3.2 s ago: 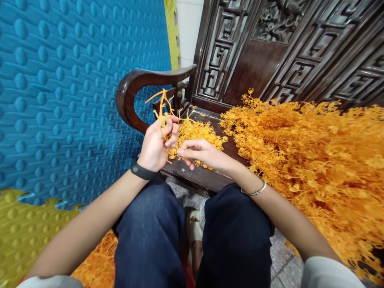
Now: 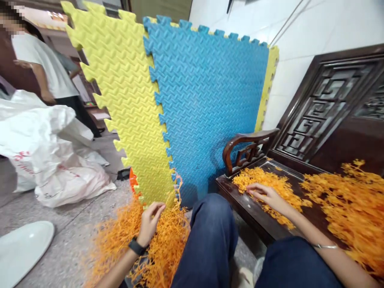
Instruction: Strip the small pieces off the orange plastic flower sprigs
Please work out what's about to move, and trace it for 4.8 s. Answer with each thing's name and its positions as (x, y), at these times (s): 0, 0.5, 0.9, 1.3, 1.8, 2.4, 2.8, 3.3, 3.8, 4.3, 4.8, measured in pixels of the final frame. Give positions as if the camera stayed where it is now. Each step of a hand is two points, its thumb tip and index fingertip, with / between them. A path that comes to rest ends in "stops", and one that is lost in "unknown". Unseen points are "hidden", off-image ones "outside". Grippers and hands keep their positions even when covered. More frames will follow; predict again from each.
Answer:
left hand: (165, 206)/(166, 208) (153, 271)/(150, 261) unknown

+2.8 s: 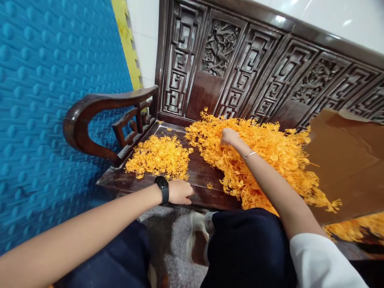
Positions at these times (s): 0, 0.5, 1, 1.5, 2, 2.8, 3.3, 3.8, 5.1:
orange plastic flower sprig: hidden hidden hidden hidden hidden (238, 97) (260, 91) (275, 81) hidden
left hand: (192, 203)/(187, 202) (194, 201)/(191, 199) (199, 188)/(194, 188) (196, 181)/(192, 181) (197, 179)/(193, 179) (210, 165)/(207, 164) (214, 167)/(220, 152) (217, 172)/(214, 162) (220, 158)/(211, 160)
right hand: (223, 143)/(223, 141) (225, 136)/(222, 130) (212, 134)/(211, 131) (223, 121)/(222, 120) (191, 139)/(191, 132) (243, 99)/(238, 93) (268, 91)/(274, 79) (283, 81)/(293, 64) (348, 65)/(364, 20)

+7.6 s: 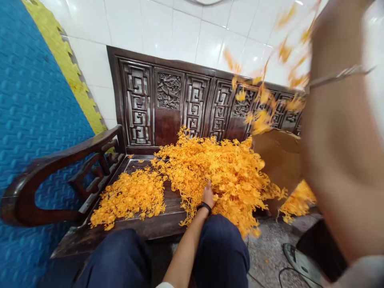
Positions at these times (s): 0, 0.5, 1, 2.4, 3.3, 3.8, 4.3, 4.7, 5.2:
orange plastic flower sprig: hidden (218, 115) (178, 161) (109, 266) outside outside (96, 258) (81, 276) (102, 255)
left hand: (219, 188)/(217, 182) (201, 179)/(194, 160) (187, 172)/(183, 157) (114, 214)/(122, 215) (116, 214)/(120, 221) (67, 221)/(74, 231) (107, 213)/(103, 219) (114, 226)/(90, 247) (118, 209)/(122, 211)

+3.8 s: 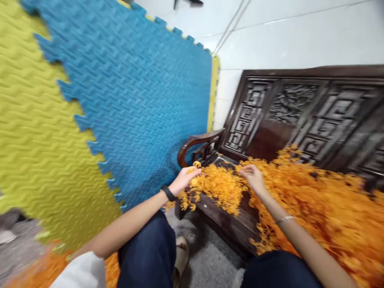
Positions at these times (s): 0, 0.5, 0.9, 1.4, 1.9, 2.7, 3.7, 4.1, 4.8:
orange plastic flower sprig: (188, 192) (201, 199) (195, 201) (204, 200) (207, 201) (203, 199) (197, 198) (198, 200) (201, 199)
left hand: (203, 169)/(200, 176) (213, 179)/(208, 182) (214, 189)/(200, 191) (219, 181)/(219, 185) (216, 177)/(217, 181) (214, 175)/(216, 178) (210, 186)/(208, 191) (207, 181)/(206, 187) (206, 169)/(205, 174)
right hand: (238, 170)/(245, 170) (225, 182)/(225, 178) (213, 185)/(211, 183) (219, 175)/(222, 178) (223, 167)/(225, 171) (221, 163)/(222, 167) (206, 181)/(210, 180) (208, 174)/(211, 175) (207, 162)/(208, 164)

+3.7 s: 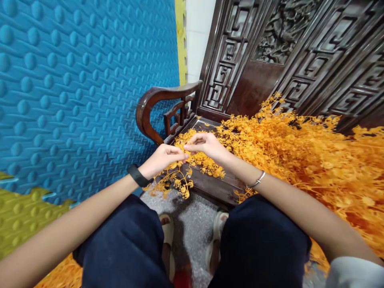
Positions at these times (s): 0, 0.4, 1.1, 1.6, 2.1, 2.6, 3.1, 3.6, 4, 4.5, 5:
orange plastic flower sprig: (173, 176) (175, 177) (179, 174) (174, 184) (173, 181) (177, 182) (185, 179) (183, 180) (184, 177) (186, 176) (188, 176)
left hand: (189, 157)/(186, 164) (184, 150)/(184, 158) (181, 134)/(180, 142) (185, 153)/(186, 162) (183, 160)/(186, 157) (196, 160)/(194, 157) (197, 155)/(196, 150) (201, 156)/(197, 158) (203, 162)/(197, 162) (201, 162)/(198, 159) (201, 152)/(200, 157)
right hand: (182, 151)/(188, 149) (184, 141)/(189, 142) (182, 125)/(184, 129) (226, 121)/(229, 123) (207, 138)/(208, 130) (198, 151)/(195, 146) (197, 161)/(203, 155) (199, 159)/(198, 155) (200, 160)/(204, 154) (202, 156)/(200, 151) (204, 155)/(203, 149)

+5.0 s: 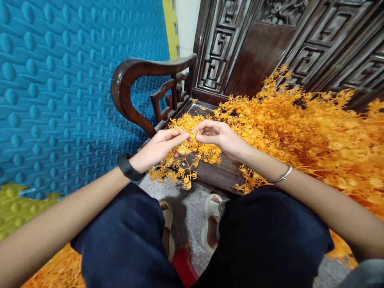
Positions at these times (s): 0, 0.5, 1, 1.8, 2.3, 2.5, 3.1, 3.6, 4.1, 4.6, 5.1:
orange plastic flower sprig: (177, 164) (177, 165) (175, 165) (177, 172) (165, 164) (164, 164) (169, 165) (171, 168) (173, 165) (176, 165) (172, 166)
left hand: (192, 136)/(192, 142) (190, 136)/(190, 145) (189, 136)/(189, 144) (191, 139)/(193, 147) (175, 136)/(176, 144) (176, 135)/(176, 144) (182, 135)/(181, 144) (186, 137)/(188, 146) (186, 133)/(186, 136) (188, 136)/(185, 138) (187, 135)/(178, 147)
right hand: (195, 139)/(195, 134) (194, 139)/(199, 133) (191, 143)/(188, 135) (193, 134)/(202, 131) (217, 123)/(223, 119) (210, 126)/(211, 116) (185, 140)/(182, 134) (185, 141)/(190, 138) (183, 143)/(196, 137) (184, 146)/(195, 135) (187, 138)/(195, 135)

